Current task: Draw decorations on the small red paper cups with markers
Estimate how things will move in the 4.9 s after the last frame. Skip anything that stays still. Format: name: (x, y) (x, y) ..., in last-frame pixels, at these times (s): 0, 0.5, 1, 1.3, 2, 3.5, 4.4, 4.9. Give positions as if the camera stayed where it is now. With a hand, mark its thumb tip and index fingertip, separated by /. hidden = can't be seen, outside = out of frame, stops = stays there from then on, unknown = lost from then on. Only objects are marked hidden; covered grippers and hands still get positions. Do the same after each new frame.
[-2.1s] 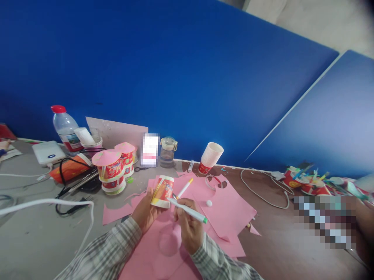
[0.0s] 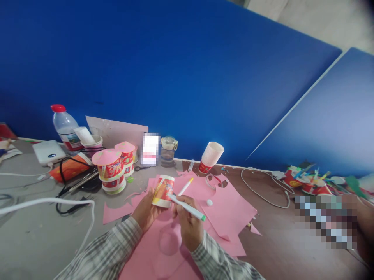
white marker with green end: (188, 208) (188, 208) (187, 209) (190, 208) (190, 208) (188, 212) (185, 215) hidden

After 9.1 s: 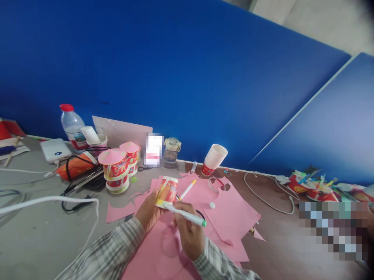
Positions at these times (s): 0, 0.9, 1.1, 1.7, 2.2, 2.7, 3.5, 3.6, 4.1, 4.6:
white marker with green end: (186, 215) (185, 213) (186, 214) (190, 212) (196, 213) (185, 210) (183, 217) (183, 218) (186, 217) (194, 217)
left hand: (155, 188)/(169, 189) (156, 188)/(168, 190) (156, 188)/(169, 189) (156, 188)/(168, 189) (152, 187)/(166, 188) (149, 187)/(167, 189) (159, 197)/(173, 192) (159, 196)/(172, 192) (160, 198)/(171, 190) (158, 195)/(171, 192)
right hand: (177, 214)/(174, 209) (179, 212)/(175, 207) (179, 213)/(175, 209) (182, 211)/(178, 206) (190, 206)/(186, 198) (176, 213)/(178, 200) (179, 210)/(175, 205) (179, 210)/(174, 205) (179, 212)/(177, 206) (191, 217)/(180, 206)

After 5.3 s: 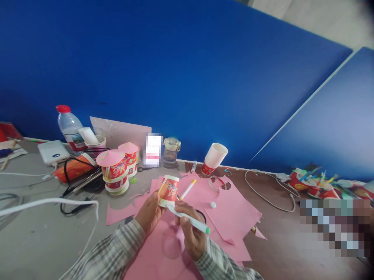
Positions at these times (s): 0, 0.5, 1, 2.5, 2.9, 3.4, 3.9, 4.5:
white marker with green end: hidden hidden (190, 218) (194, 212) (194, 212) (193, 212) stops
left hand: (157, 193)/(169, 189) (157, 193)/(169, 189) (157, 193)/(165, 187) (157, 194)/(161, 186) (157, 194)/(160, 185) (156, 194)/(159, 186) (156, 193)/(159, 185) (155, 193)/(156, 185)

